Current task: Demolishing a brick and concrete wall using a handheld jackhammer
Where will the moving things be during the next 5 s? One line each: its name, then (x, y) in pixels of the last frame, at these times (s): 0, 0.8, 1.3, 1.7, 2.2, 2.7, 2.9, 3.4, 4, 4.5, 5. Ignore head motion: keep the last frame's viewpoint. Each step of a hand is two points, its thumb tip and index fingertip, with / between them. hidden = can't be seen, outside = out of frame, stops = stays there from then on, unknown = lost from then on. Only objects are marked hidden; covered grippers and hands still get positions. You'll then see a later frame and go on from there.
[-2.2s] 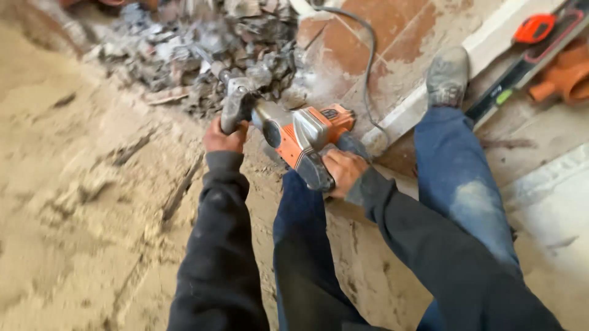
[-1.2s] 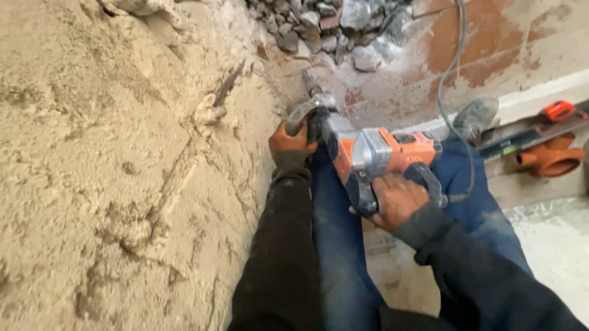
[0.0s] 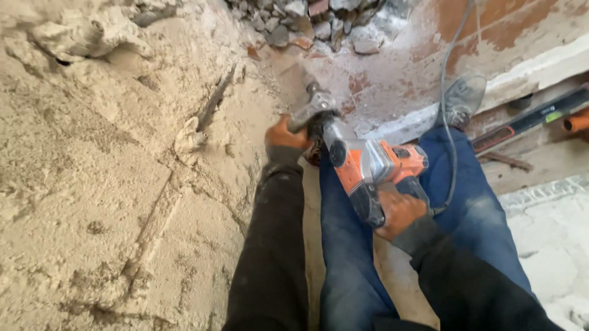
orange and gray electric jackhammer: (361, 164) (358, 165) (347, 160) (342, 158) (340, 161) (340, 160) (338, 158) (347, 126) (418, 169) (370, 175) (371, 173)
left hand: (306, 123)/(297, 127) (310, 131)/(302, 136) (291, 120)/(284, 123) (289, 119)/(281, 118) (286, 121)/(280, 117) (284, 118)/(280, 114) (285, 117)/(280, 114) (310, 86)/(290, 73) (353, 142)/(337, 142) (310, 130)/(301, 131) (313, 127)/(307, 124)
right hand: (369, 204)/(379, 203) (365, 222)/(376, 207) (349, 219)/(354, 201) (346, 219)/(352, 201) (343, 220)/(346, 203) (341, 217)/(345, 201) (339, 216)/(344, 200) (361, 180)/(360, 155) (430, 235)/(438, 207) (354, 238)/(377, 215) (368, 231)/(383, 214)

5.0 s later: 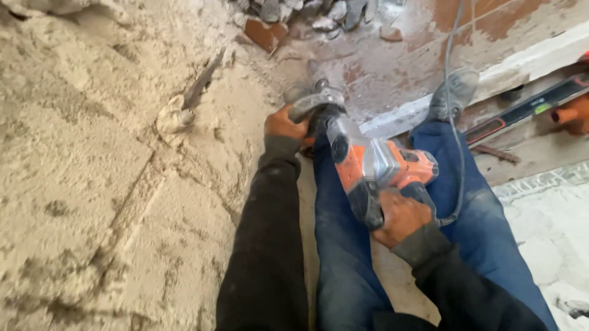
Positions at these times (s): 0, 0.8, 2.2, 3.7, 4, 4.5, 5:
orange and gray electric jackhammer: (368, 161) (369, 155) (367, 152) (354, 151) (352, 149) (349, 134) (386, 120)
left hand: (306, 113)/(300, 111) (316, 115)/(309, 114) (308, 131)/(293, 129) (293, 123)/(282, 123) (293, 120)/(281, 121) (304, 105)/(284, 108) (309, 97)/(285, 107)
right hand: (365, 222)/(380, 204) (410, 156)/(409, 165) (373, 203)/(374, 191) (360, 209)/(360, 191) (358, 209)/(356, 187) (353, 197)/(357, 181) (399, 210)/(404, 172)

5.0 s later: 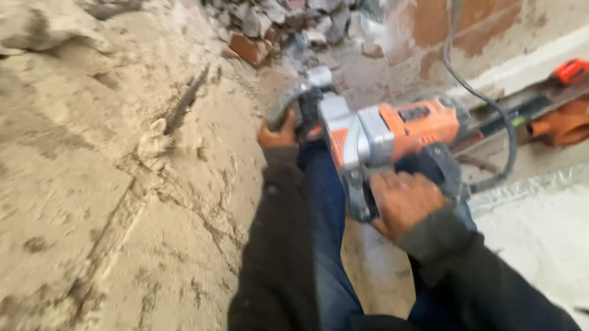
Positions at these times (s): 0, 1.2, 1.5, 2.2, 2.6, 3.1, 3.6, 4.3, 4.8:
orange and gray electric jackhammer: (364, 136) (326, 140) (322, 143) (321, 153) (320, 157) (317, 158) (317, 161) (310, 163) (324, 166)
left hand: (291, 112)/(268, 121) (251, 121)/(242, 122) (247, 112)/(240, 118) (247, 113)/(238, 114) (251, 114)/(241, 119) (253, 113)/(241, 118) (256, 116)/(244, 119) (255, 119)/(247, 122) (283, 125)/(270, 132)
right hand: (374, 224)/(379, 187) (335, 206)/(338, 187) (331, 207)/(335, 188) (324, 214)/(329, 195) (321, 214)/(328, 195) (316, 216)/(326, 200) (312, 218)/(324, 204) (303, 214)/(319, 210) (320, 209)/(334, 207)

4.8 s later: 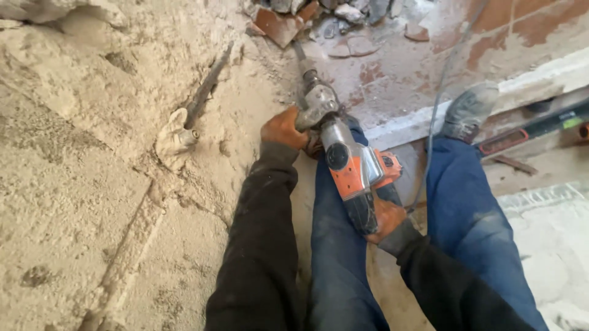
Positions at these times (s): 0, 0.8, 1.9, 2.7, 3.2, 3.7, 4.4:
orange and gray electric jackhammer: (354, 165) (353, 160) (436, 133) (355, 150) (334, 156) (338, 147) (338, 142)
left hand: (311, 117)/(296, 124) (312, 122)/(297, 114) (374, 52)/(350, 40) (282, 104)/(272, 111) (273, 99)/(261, 102) (280, 92)/(271, 96) (280, 95)/(273, 98)
right hand: (346, 212)/(362, 211) (349, 205)/(365, 200) (433, 231)/(448, 185) (349, 217)/(371, 199) (326, 212)/(344, 202) (329, 201)/(347, 196) (339, 201)/(351, 184)

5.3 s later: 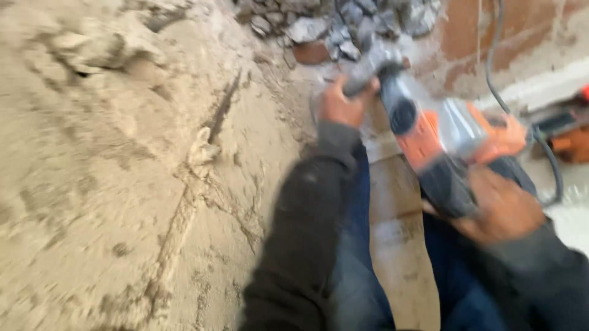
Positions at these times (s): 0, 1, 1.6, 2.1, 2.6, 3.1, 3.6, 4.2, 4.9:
orange and gray electric jackhammer: (437, 133) (351, 99) (321, 49) (347, 92) (346, 126) (335, 138) (330, 144) (333, 138) (324, 139)
left hand: (378, 86)/(345, 73) (276, 76)/(264, 74) (258, 38)/(247, 35) (273, 64)/(262, 57) (274, 92)/(259, 82) (270, 93)/(257, 87) (280, 98)/(266, 98) (280, 94)/(269, 85) (276, 98)/(269, 96)
right hand: (434, 216)/(471, 184) (371, 161)/(389, 137) (363, 82)/(381, 61) (371, 141)/(380, 125) (354, 177)/(367, 164) (333, 186)/(349, 179) (329, 183)/(344, 180) (331, 180)/(345, 171) (323, 180)/(335, 165)

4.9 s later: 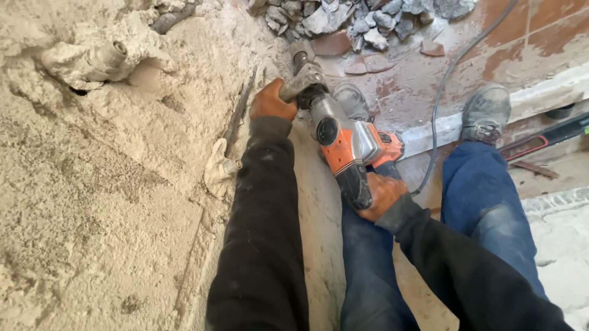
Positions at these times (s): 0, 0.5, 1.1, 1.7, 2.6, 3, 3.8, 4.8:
orange and gray electric jackhammer: (350, 143) (352, 140) (400, 124) (411, 182) (359, 134) (396, 135) (376, 134) (370, 121)
left hand: (295, 99)/(287, 96) (293, 93)/(288, 88) (321, 72)/(314, 67) (342, 135)/(321, 141) (289, 87)/(269, 74) (322, 110)/(310, 105) (300, 102)/(286, 99) (295, 86)/(281, 82)
right hand: (349, 189)/(362, 172) (355, 188)/(366, 167) (403, 215)/(416, 177) (413, 271)/(439, 236) (391, 200)/(398, 168) (417, 209)/(433, 186) (377, 205)/(403, 187) (377, 190)/(398, 166)

